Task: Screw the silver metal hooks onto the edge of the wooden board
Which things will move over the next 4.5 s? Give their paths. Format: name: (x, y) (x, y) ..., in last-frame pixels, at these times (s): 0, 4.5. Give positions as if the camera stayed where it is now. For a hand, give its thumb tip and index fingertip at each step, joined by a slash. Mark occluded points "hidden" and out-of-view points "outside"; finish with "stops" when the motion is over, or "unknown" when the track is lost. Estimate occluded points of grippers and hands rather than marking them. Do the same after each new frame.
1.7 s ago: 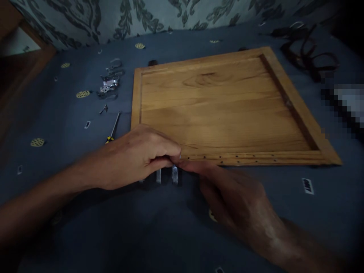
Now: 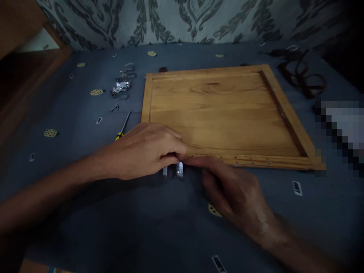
silver metal hook: (180, 167) (178, 158)

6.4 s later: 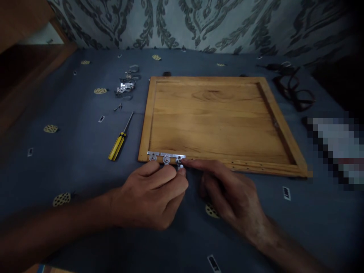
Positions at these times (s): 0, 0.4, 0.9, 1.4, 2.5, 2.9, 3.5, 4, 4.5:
yellow and black screwdriver: (122, 138) (122, 138) (122, 138) (122, 138) (122, 138) (122, 138) (122, 138) (122, 138) (110, 146)
right hand: (206, 176)/(187, 164) (206, 175)/(186, 164) (208, 174)/(190, 161) (207, 177)/(186, 164) (209, 173)/(188, 168) (201, 175)/(180, 171) (201, 178)/(181, 183) (202, 179)/(177, 180) (200, 179)/(176, 180)

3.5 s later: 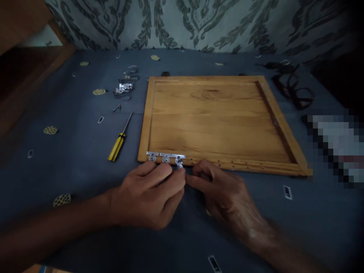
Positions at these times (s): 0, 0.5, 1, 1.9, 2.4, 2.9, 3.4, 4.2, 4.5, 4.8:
yellow and black screwdriver: (121, 138) (121, 138) (110, 146) (188, 131) (189, 134) (189, 134) (191, 137) (197, 135) (209, 134) (216, 131)
left hand: (181, 186)/(180, 181) (106, 141)/(125, 134) (91, 154)/(112, 146) (205, 139)/(223, 88) (206, 142)/(230, 94) (199, 143)/(229, 87) unknown
right hand: (200, 178)/(181, 183) (201, 178)/(177, 180) (200, 179)/(175, 180) (197, 177)/(172, 175) (200, 178)/(173, 175) (200, 178)/(173, 175) (203, 179)/(173, 174) (199, 180)/(175, 178) stops

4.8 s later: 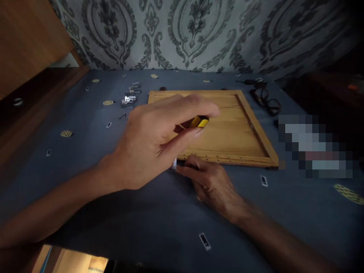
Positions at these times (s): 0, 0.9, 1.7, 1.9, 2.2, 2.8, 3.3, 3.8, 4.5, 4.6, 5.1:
yellow and black screwdriver: (195, 126) (201, 135) (200, 135) (203, 136) (202, 136) (200, 137) (198, 136) (197, 136) (197, 138) stops
left hand: (197, 127)/(216, 119) (206, 127)/(220, 112) (192, 129)/(219, 103) (199, 134)/(225, 110) (195, 127)/(223, 105) (195, 127)/(217, 106) (195, 127)/(216, 107) (194, 129)/(214, 107) (196, 131)/(213, 116) (200, 133)/(215, 120) (199, 130)/(214, 114)

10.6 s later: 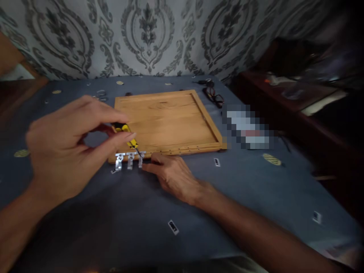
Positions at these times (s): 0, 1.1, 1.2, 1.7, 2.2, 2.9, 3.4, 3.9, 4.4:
yellow and black screwdriver: hidden (131, 133) (131, 134) (132, 136) (134, 135) (135, 136) (135, 137) (137, 136) (139, 136)

